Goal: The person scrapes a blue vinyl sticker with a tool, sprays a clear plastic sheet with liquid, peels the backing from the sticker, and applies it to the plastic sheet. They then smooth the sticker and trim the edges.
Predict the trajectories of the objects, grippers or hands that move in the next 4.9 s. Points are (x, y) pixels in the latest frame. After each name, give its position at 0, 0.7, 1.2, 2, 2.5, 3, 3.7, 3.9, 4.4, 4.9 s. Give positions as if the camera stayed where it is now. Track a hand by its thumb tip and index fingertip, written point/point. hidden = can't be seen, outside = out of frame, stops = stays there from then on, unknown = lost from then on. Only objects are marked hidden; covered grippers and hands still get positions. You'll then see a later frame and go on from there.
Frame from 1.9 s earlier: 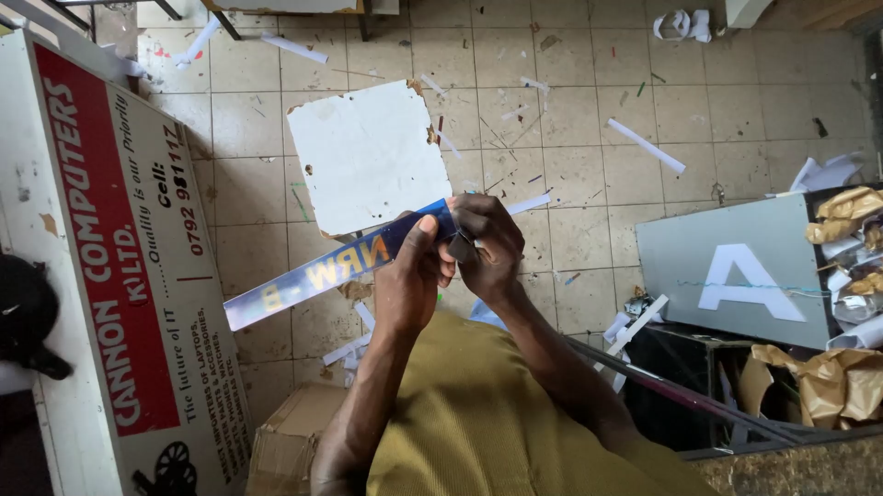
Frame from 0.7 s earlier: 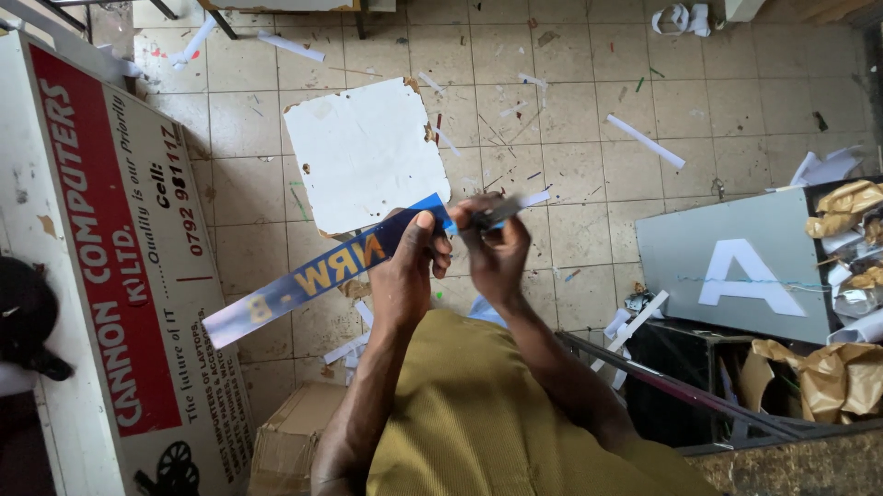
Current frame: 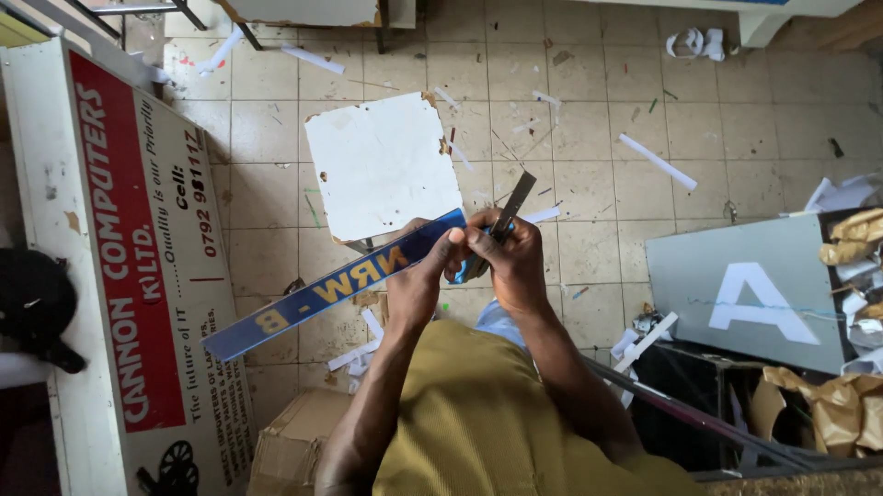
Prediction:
blue NRW - B sign strip: (335, 285) (365, 260) (366, 261) (359, 269) (366, 265) (371, 260) (363, 262) (360, 263) (349, 268) (342, 273)
blue utility knife: (495, 229) (473, 250) (473, 246) (472, 249) (470, 250) stops
left hand: (464, 226)/(460, 250) (444, 239)/(453, 252) (446, 244)/(450, 261) (451, 246)/(450, 245) (448, 253)/(448, 259) (446, 256)/(451, 250) (447, 250)/(435, 224) stops
right hand: (466, 228)/(468, 224) (461, 239)/(454, 230) (462, 232)/(453, 232) (448, 242)/(452, 232) (447, 243)/(450, 230) (439, 247)/(451, 230) (447, 241)/(451, 228) (455, 237)/(448, 226) (443, 249)/(451, 227) (442, 251)/(450, 230)

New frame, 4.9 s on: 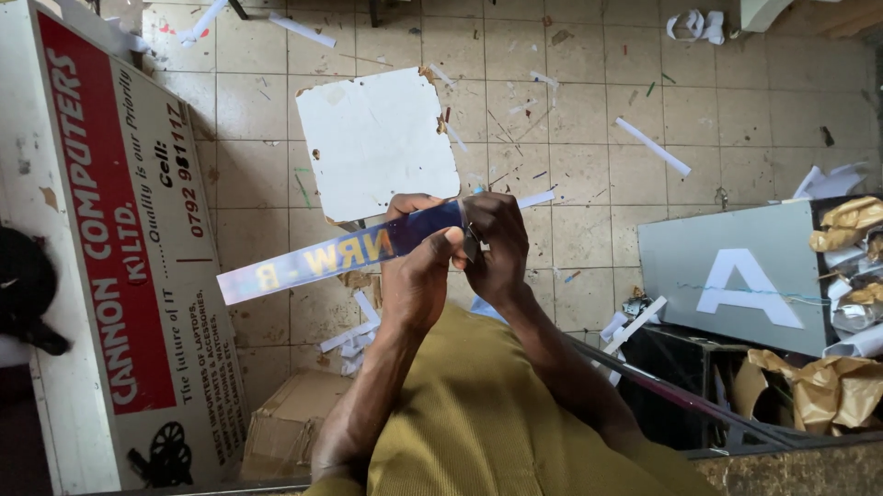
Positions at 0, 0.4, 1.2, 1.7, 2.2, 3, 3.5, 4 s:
blue utility knife: (473, 237) (474, 237) (475, 233) (474, 233) (478, 232) (511, 219) (530, 212) (527, 199)
left hand: (458, 230)/(436, 207) (462, 232)/(434, 212) (475, 230)/(461, 231) (464, 225)/(445, 215) (465, 224)/(446, 214) (483, 228)/(462, 226) (479, 232)/(465, 223) (480, 231)/(465, 219)
right hand: (447, 232)/(455, 209) (452, 231)/(458, 211) (457, 242)/(459, 202) (455, 226)/(460, 206) (457, 232)/(459, 209) (472, 252)/(458, 199) (498, 221)/(509, 185) (485, 197)/(499, 178)

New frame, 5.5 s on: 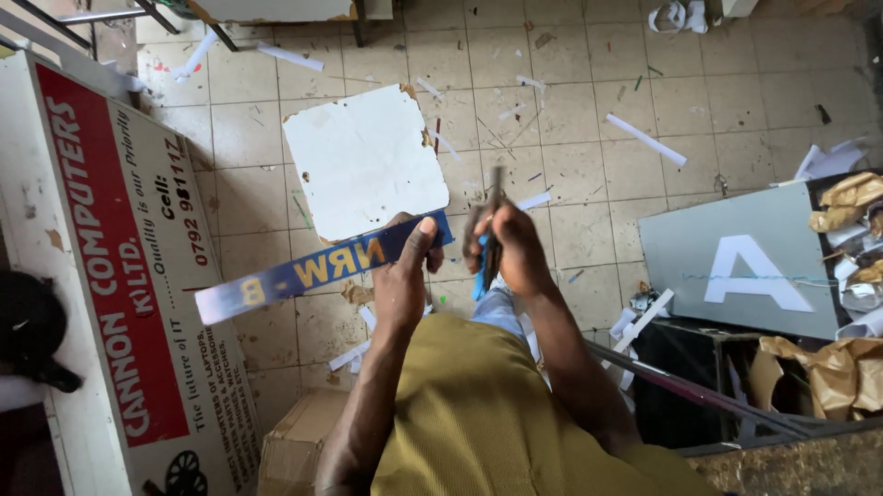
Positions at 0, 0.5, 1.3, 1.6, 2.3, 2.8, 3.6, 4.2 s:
blue NRW - B sign strip: (326, 267) (300, 274) (301, 271) (301, 273) (306, 258) (306, 256) (302, 287) (301, 305)
blue utility knife: (490, 237) (452, 236) (452, 247) (455, 252) (460, 260) (462, 278) (493, 259) (482, 228)
right hand: (497, 208)/(478, 230) (455, 189)/(443, 224) (462, 191)/(441, 229) (459, 198)/(442, 233) (458, 209)/(445, 257) (462, 242)/(451, 279) (465, 243)/(454, 243) (459, 232)/(464, 199)

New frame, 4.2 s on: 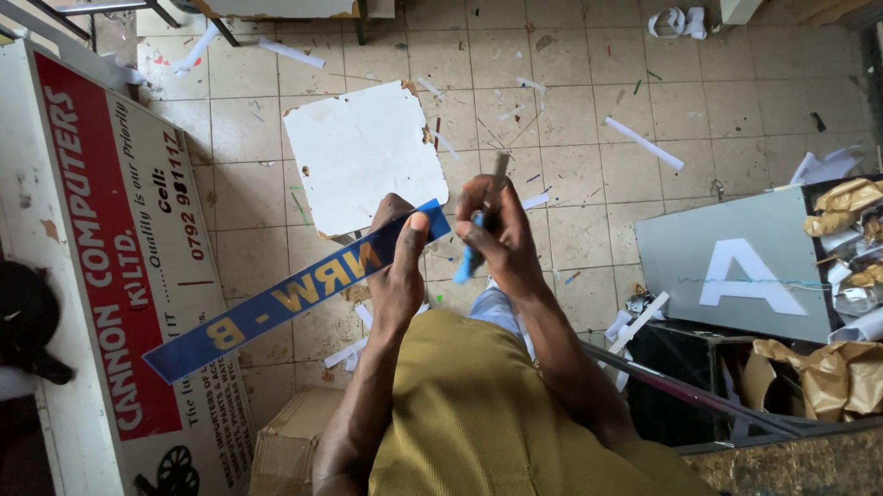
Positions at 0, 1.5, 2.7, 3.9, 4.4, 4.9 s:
blue NRW - B sign strip: (298, 292) (313, 282) (312, 251) (347, 364) outside (539, 470)
blue utility knife: (480, 220) (465, 204) (485, 204) (439, 253) (354, 387) (457, 395)
left hand: (423, 213)/(431, 234) (445, 214)/(456, 218) (445, 214)/(450, 228) (378, 313)/(405, 313) outside outside
right hand: (458, 223)/(463, 191) (442, 216)/(434, 193) (445, 209)/(446, 195) (419, 258)/(432, 258) (340, 413)/(355, 396) (455, 421)/(457, 402)

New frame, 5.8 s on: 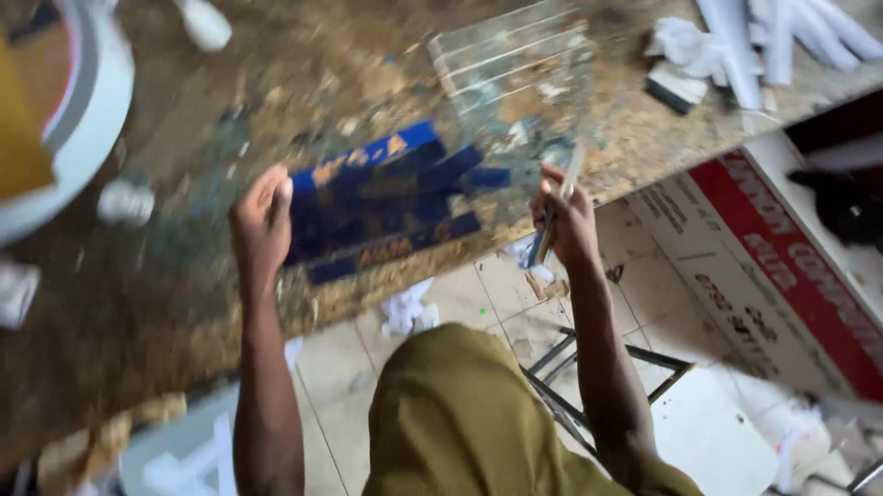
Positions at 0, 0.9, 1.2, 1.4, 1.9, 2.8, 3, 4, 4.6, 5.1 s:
blue utility knife: (552, 214) (748, 320) (798, 244) (784, 196) (764, 99) (811, 85) (831, 96) (840, 90) (855, 63) (824, 36)
left hand: (288, 186)/(283, 170) (660, 201)/(667, 196) (683, 148)/(684, 148) (656, 128)/(652, 124) (601, 38)/(590, 35) (748, 49)/(737, 57) (773, 64)/(762, 68) (802, 119)/(776, 119) (759, 84)/(744, 59) (693, 50)/(670, 40)
right hand: (543, 185)/(543, 169) (740, 297)/(752, 279) (789, 221)/(791, 206) (767, 174)/(767, 160) (734, 84)/(722, 72) (783, 76)/(773, 68) (804, 84)/(793, 77) (805, 88)/(793, 88) (816, 79)/(813, 73) (783, 60)/(817, 38)

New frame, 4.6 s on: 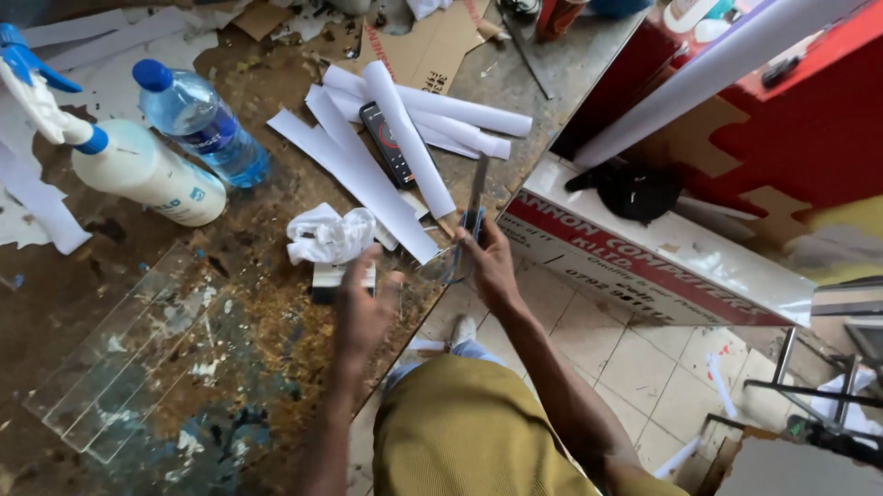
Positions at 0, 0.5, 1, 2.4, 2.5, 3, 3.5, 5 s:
blue utility knife: (470, 220) (456, 165) (463, 177) stops
curled white backing paper strip: (408, 139) (408, 139) (409, 137) (249, 20) (215, 2) hidden hidden hidden
white spray bottle with blue trigger: (145, 168) (145, 168) (145, 168) (145, 168) (145, 168) (145, 168) (166, 164) (323, 386)
left hand: (401, 273)/(379, 245) (311, 280)/(294, 263) (298, 322)/(295, 306) (353, 248)/(338, 242) (351, 264)/(333, 257) (218, 204)/(108, 221) (226, 186)/(127, 159) (331, 367)/(279, 343)
right hand: (458, 231)/(460, 214) (445, 184)/(463, 150) (423, 214)/(431, 179) (380, 86)/(375, 76) (355, 61)/(355, 14) (291, 247)/(277, 240) (286, 258)/(275, 228) (200, 330)/(233, 331)

